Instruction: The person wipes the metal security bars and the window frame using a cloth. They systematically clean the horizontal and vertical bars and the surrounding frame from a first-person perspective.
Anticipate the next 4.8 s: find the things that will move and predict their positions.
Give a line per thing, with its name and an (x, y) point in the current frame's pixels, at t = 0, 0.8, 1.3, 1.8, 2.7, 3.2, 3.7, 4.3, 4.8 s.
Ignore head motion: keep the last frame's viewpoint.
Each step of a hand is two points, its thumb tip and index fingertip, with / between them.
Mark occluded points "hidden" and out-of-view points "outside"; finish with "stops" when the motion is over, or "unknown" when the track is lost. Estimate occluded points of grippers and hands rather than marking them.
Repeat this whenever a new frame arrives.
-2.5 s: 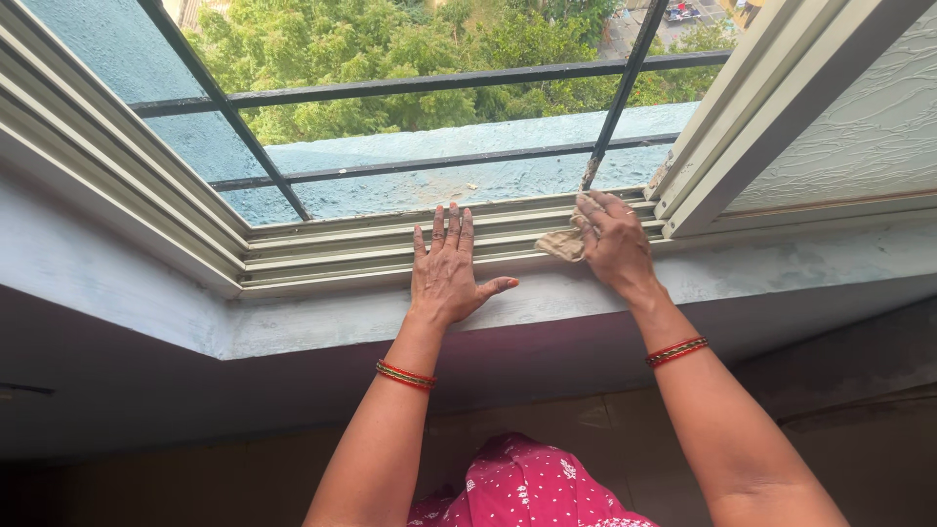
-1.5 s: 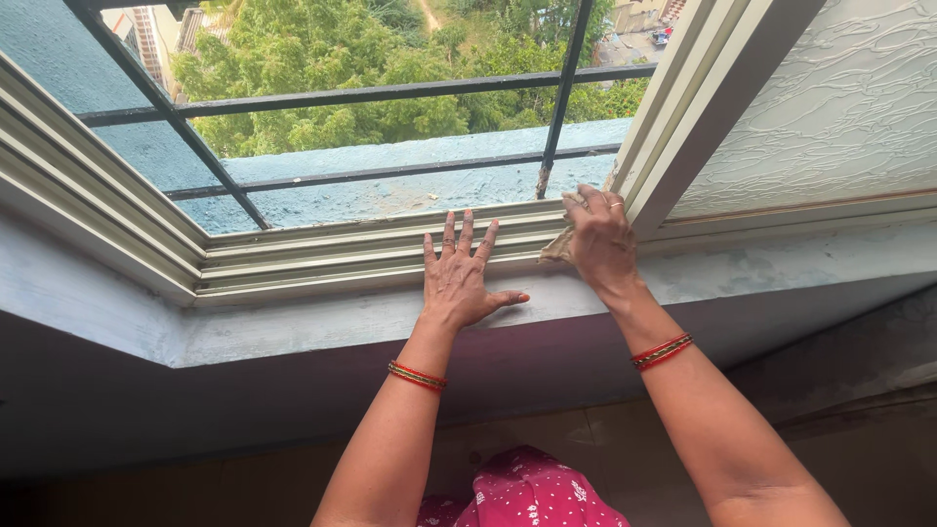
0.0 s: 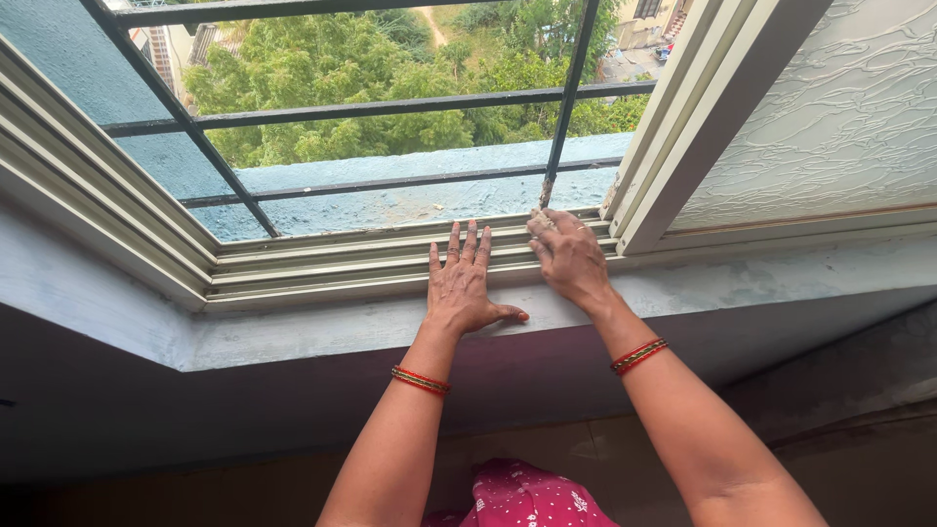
small beige cloth: (542, 225) (552, 228) (552, 232) (545, 231) (566, 234) (611, 208) hidden hidden hidden
right hand: (532, 245)/(530, 227) (554, 238)/(547, 218) (558, 242)/(551, 222) (543, 243)/(538, 226) (574, 249)/(562, 225) (619, 219)/(620, 179) (701, 51)/(711, 7) outside outside

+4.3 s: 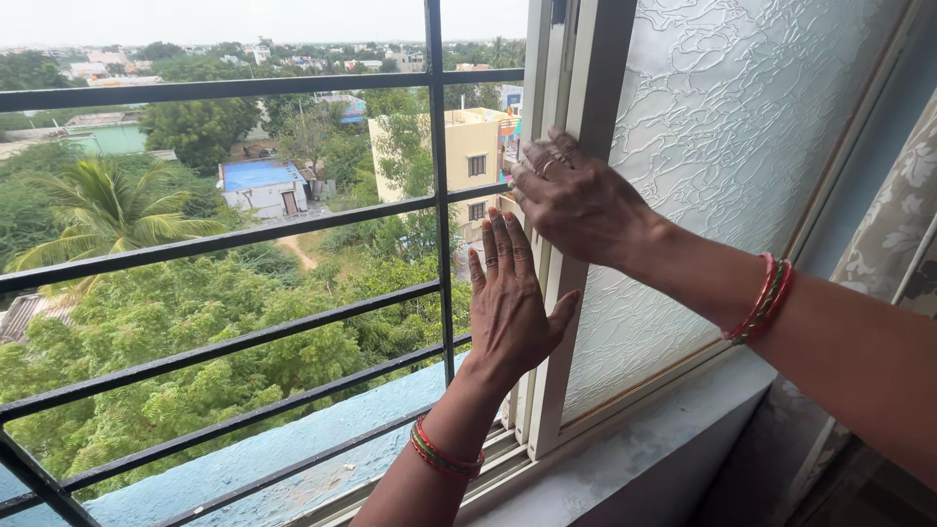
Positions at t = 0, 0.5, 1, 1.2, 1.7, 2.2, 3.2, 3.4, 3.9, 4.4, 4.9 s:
small beige cloth: hidden hidden hidden (553, 45) hidden hidden outside outside outside outside outside
left hand: (577, 295)/(503, 217) (570, 242)/(495, 155) (584, 213)/(499, 127) (597, 200)/(502, 109) (618, 121)/(545, 26) (612, 96)/outside (641, 185)/(653, 211) (575, 216)/(594, 249) (620, 57)/outside (542, 79)/outside (436, 65)/outside
right hand: (529, 185)/(526, 170) (534, 89)/(537, 79) (536, 124)/(548, 113) (579, 61)/(574, 42) outside outside outside outside outside outside outside

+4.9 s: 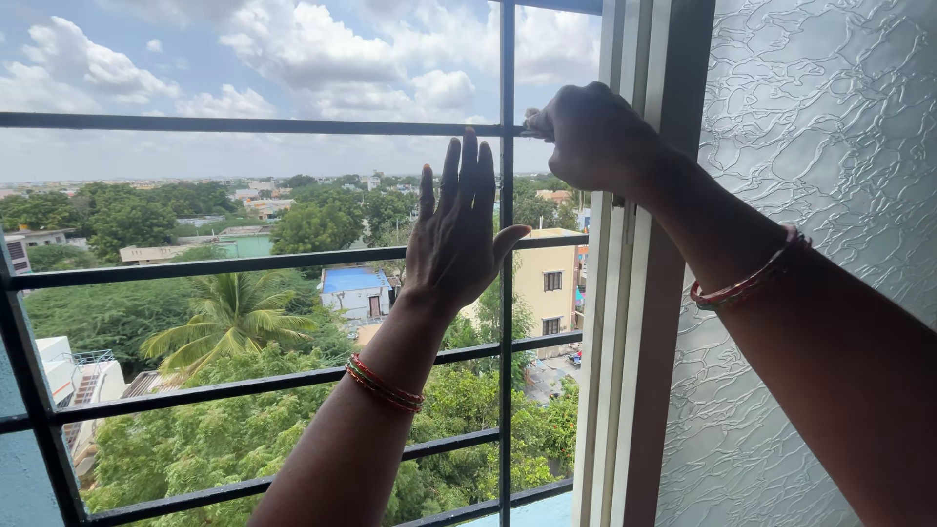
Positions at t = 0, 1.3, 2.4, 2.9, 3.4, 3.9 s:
small beige cloth: (537, 124) (481, 201) (531, 216) (546, 257) (524, 338) (534, 361)
left hand: (527, 227)/(477, 141) (464, 234)/(437, 171) (501, 298)/(482, 232) (520, 321)/(495, 258) (514, 363)/(496, 305) (515, 377)/(500, 319)
right hand: (550, 144)/(520, 115) (500, 204)/(479, 183) (529, 258)/(524, 211) (557, 259)/(548, 235) (527, 349)/(521, 315) (557, 350)/(540, 318)

